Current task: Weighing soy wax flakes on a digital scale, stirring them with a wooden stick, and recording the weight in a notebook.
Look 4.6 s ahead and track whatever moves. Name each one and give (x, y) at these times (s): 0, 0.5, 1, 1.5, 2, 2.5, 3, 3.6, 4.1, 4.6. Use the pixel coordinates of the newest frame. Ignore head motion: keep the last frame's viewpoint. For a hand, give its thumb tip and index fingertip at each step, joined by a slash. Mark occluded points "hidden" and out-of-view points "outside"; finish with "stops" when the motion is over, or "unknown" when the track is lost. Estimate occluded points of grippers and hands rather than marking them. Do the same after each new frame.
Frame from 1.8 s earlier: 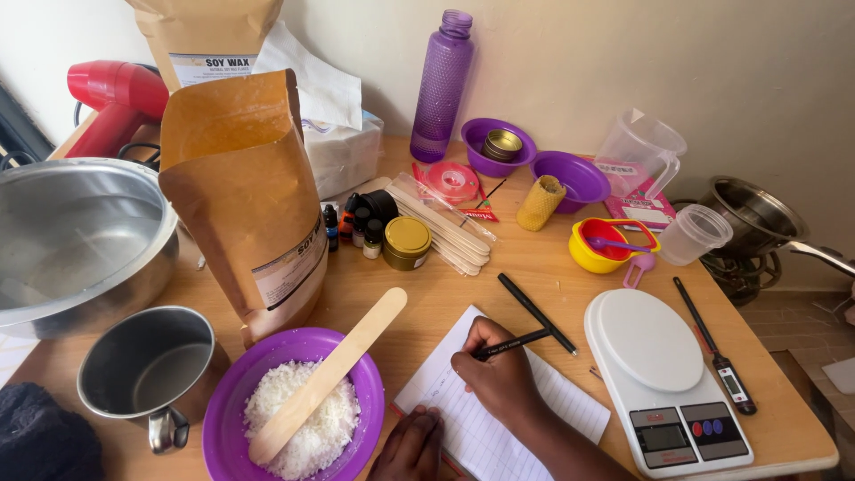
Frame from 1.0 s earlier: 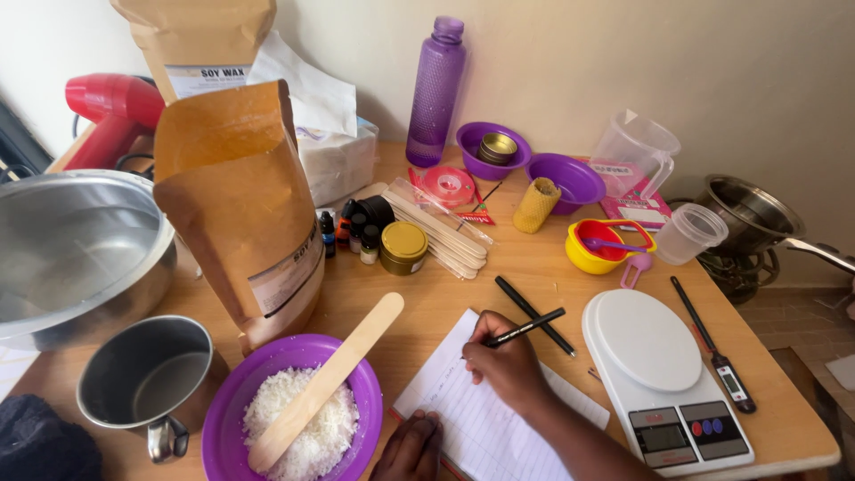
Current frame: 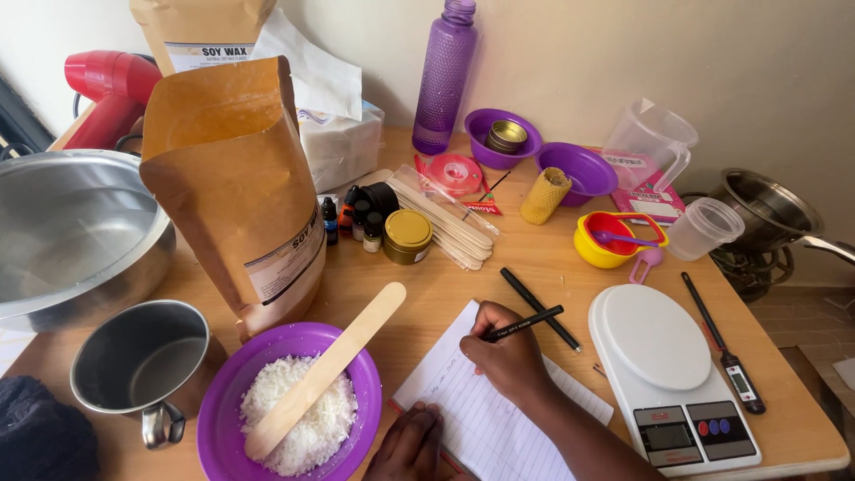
black pen with white lettering: (522, 323) (522, 322) (533, 317) (526, 321) (532, 317) (523, 322) (542, 313) (553, 307) (553, 322) (491, 425)
left hand: (475, 470)/(441, 417) (473, 465)/(442, 418) (441, 439)/(442, 418) (475, 467)/(440, 417) (475, 469)/(441, 416) (474, 469)/(442, 417) (473, 467)/(441, 418) (443, 451)/(457, 434) (444, 449)/(455, 435) (455, 455)/(455, 434)
right hand: (467, 346)/(478, 347) (468, 341)/(482, 343) (476, 338)/(485, 340) (472, 338)/(487, 341) (477, 337)/(489, 337) (473, 336)/(491, 339) (482, 327)/(493, 331) (510, 296)/(522, 301) (493, 313)/(505, 310) (457, 405)/(455, 371)

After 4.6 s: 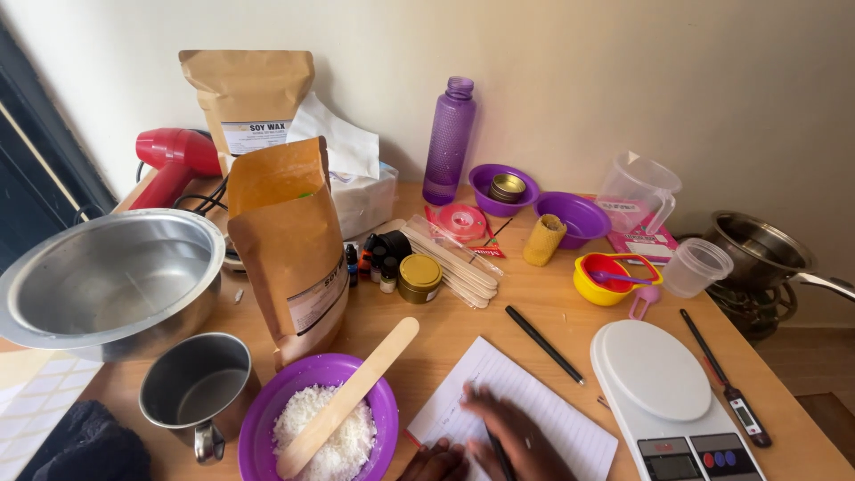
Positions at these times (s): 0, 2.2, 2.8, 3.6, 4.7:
black pen with white lettering: (500, 453) (571, 474) (509, 343) (550, 400) (494, 396)
lined notebook: (510, 429) (497, 419) (480, 393) (507, 402) (492, 398)
left hand: outside/(466, 462) (459, 464)/(469, 456) (477, 442)/(460, 432) (491, 444)/(500, 419) (471, 476)/(484, 459)
right hand: (467, 433)/(465, 401) (549, 473)/(536, 457) (522, 364)/(519, 358) (549, 438)/(557, 415) (499, 431)/(512, 403)

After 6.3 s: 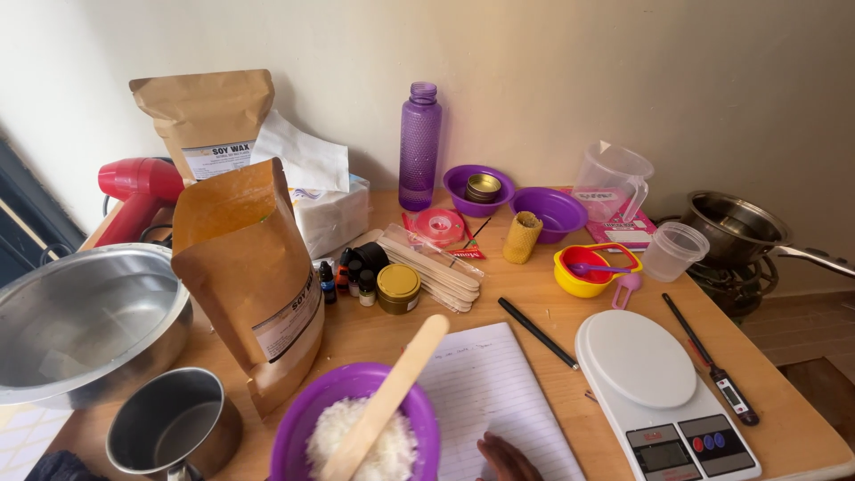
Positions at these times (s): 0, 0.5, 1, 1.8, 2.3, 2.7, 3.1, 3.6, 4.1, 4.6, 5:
purple bowl of wax flakes: hidden (484, 435) (479, 435) (481, 436) (479, 436) (478, 436) (473, 436) (471, 433) (468, 415) stops
wide wooden stirring stick: hidden (504, 410) (499, 415) (533, 395) (598, 447) (546, 426) (555, 410) (500, 436) (541, 423) (539, 396) (561, 394)
right hand: (481, 470)/(486, 440) (584, 459)/(573, 432) (556, 392)/(558, 366) (537, 395)/(523, 402) (593, 439)/(582, 463) (541, 418)/(522, 427) (554, 402)/(534, 414) (503, 429)/(500, 440) (532, 414)/(525, 426) (538, 387)/(519, 394) (550, 380)/(543, 388)

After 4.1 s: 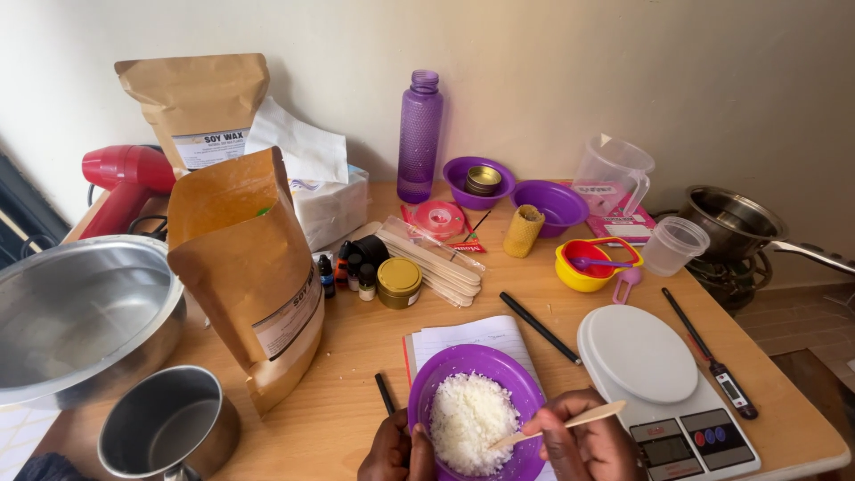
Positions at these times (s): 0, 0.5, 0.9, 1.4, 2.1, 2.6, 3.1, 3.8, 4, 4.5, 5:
wide wooden stirring stick: (557, 425) (556, 398) (580, 396) (511, 412) (510, 347) (552, 412) (575, 399) (517, 400) (550, 416) (518, 395) (470, 381)
right hand: (547, 415)/(539, 428) (554, 388)/(533, 395) (566, 381)/(558, 389) (513, 404)/(502, 422) (504, 334)/(494, 344) (542, 393)/(541, 402) (568, 387)/(569, 393) (512, 392)/(514, 397) (535, 406)/(544, 407) (507, 402)/(512, 401) (460, 389)/(459, 392)

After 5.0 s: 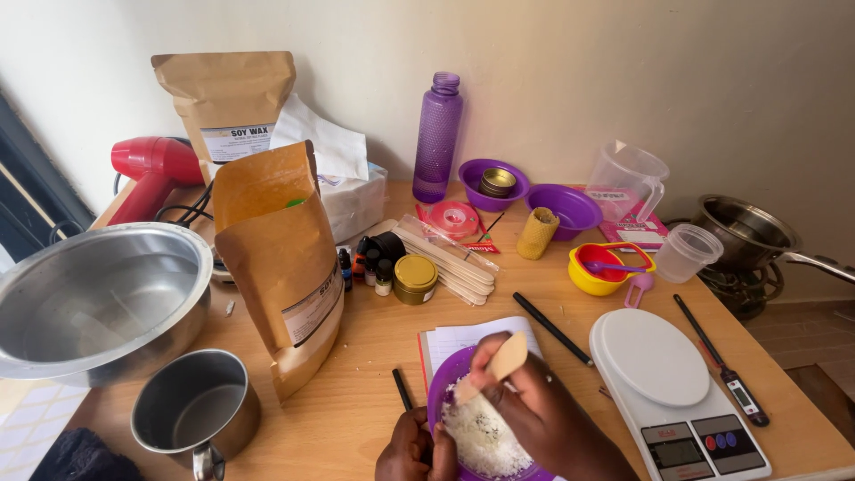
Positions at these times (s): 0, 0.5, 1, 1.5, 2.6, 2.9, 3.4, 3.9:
wide wooden stirring stick: (490, 370) (491, 363) (532, 349) (565, 407) (561, 392) (580, 398) (599, 395) (524, 417)
right hand: (481, 377)/(479, 381) (476, 378)/(484, 371) (526, 344)/(514, 332) (546, 391)/(545, 398) (523, 382)/(532, 389) (540, 387)/(551, 404) (553, 383)/(560, 403) (495, 407)/(513, 429)

